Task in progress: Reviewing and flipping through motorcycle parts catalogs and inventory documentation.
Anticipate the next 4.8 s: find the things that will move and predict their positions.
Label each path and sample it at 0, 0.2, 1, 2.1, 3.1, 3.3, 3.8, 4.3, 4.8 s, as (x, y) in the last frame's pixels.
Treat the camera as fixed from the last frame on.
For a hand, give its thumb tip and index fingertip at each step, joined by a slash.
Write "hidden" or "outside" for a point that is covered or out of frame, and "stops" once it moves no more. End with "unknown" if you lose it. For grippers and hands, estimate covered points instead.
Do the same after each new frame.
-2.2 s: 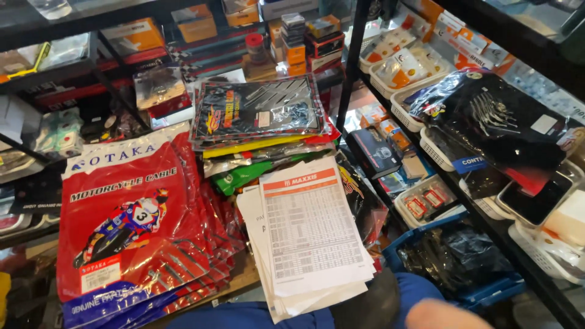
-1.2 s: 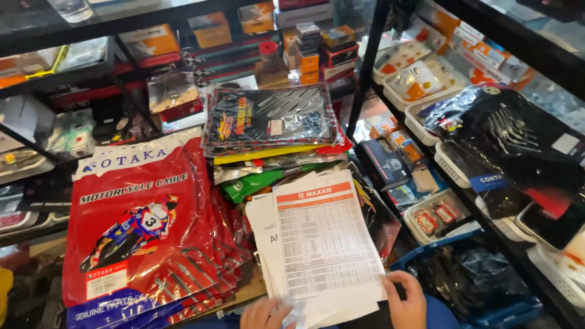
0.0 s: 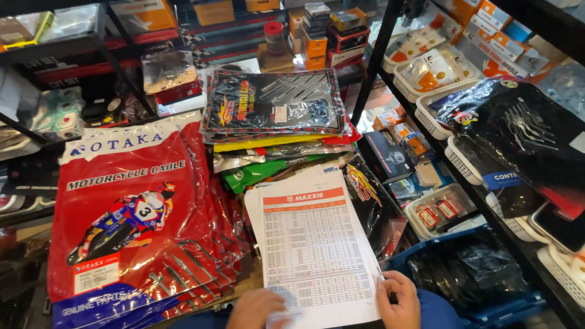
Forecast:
stapled Maxxis tire catalog: (314, 254) (308, 253) (263, 241) (279, 240) (306, 245) (306, 243) (305, 241) (303, 249) (263, 244)
left hand: (284, 316)/(284, 307) (294, 312)/(301, 299) (172, 299)/(173, 287) (243, 299)/(236, 286) (308, 302)/(305, 301) (307, 304)/(298, 308) (301, 309)/(288, 314) (255, 288)/(249, 285) (158, 296)/(151, 294)
right hand: (379, 290)/(382, 286) (368, 292)/(375, 283) (373, 291)/(374, 280) (371, 289)/(374, 275) (375, 282)/(374, 265) (369, 288)/(371, 273) (374, 281)/(358, 289) (356, 292)/(367, 293) (364, 289)/(371, 295)

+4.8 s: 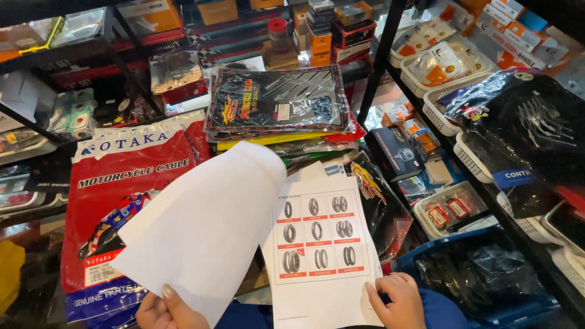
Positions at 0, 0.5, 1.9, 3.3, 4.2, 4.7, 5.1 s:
left hand: (163, 292)/(157, 290) (172, 288)/(161, 289) (170, 284)/(163, 283) (163, 283)/(159, 283) stops
right hand: (369, 289)/(377, 295) (373, 287)/(379, 295) (376, 291)/(383, 300) (395, 282)/(395, 291) stops

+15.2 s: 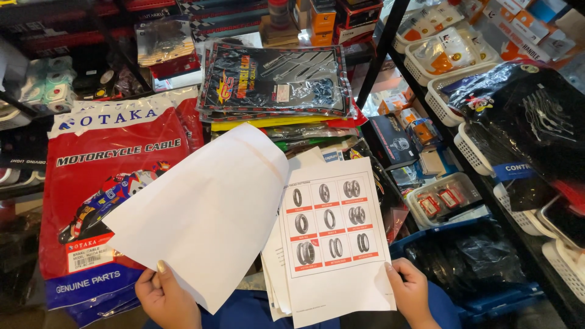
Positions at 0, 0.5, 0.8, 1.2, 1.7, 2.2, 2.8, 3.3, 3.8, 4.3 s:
right hand: (389, 269)/(387, 276) (388, 269)/(387, 275) (389, 268)/(386, 275) (388, 268)/(386, 276) (389, 269)/(386, 276) (389, 269)/(387, 278) (389, 268)/(387, 277) (390, 272)/(389, 280) (396, 278)/(396, 288) (395, 278)/(394, 286)

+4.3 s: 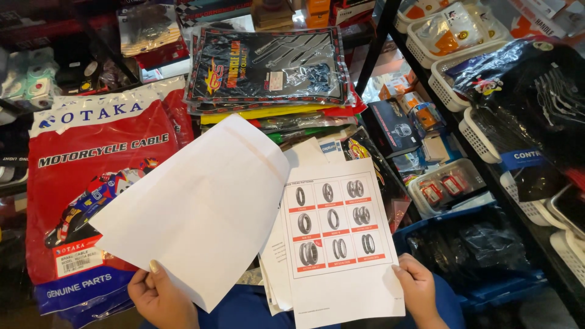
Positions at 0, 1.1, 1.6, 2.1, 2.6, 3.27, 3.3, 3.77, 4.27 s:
stapled Maxxis tire catalog: (271, 224) (269, 221) (271, 220) (272, 222) (270, 222) (272, 222) (272, 223) (270, 230) (298, 229)
left hand: (150, 267)/(147, 269) (150, 267)/(145, 271) (151, 268)/(145, 271) (152, 268)/(146, 272) (151, 271)/(145, 273) (150, 271)/(144, 274) (150, 272)/(145, 276) (161, 286)/(155, 277) (228, 272)/(221, 268)

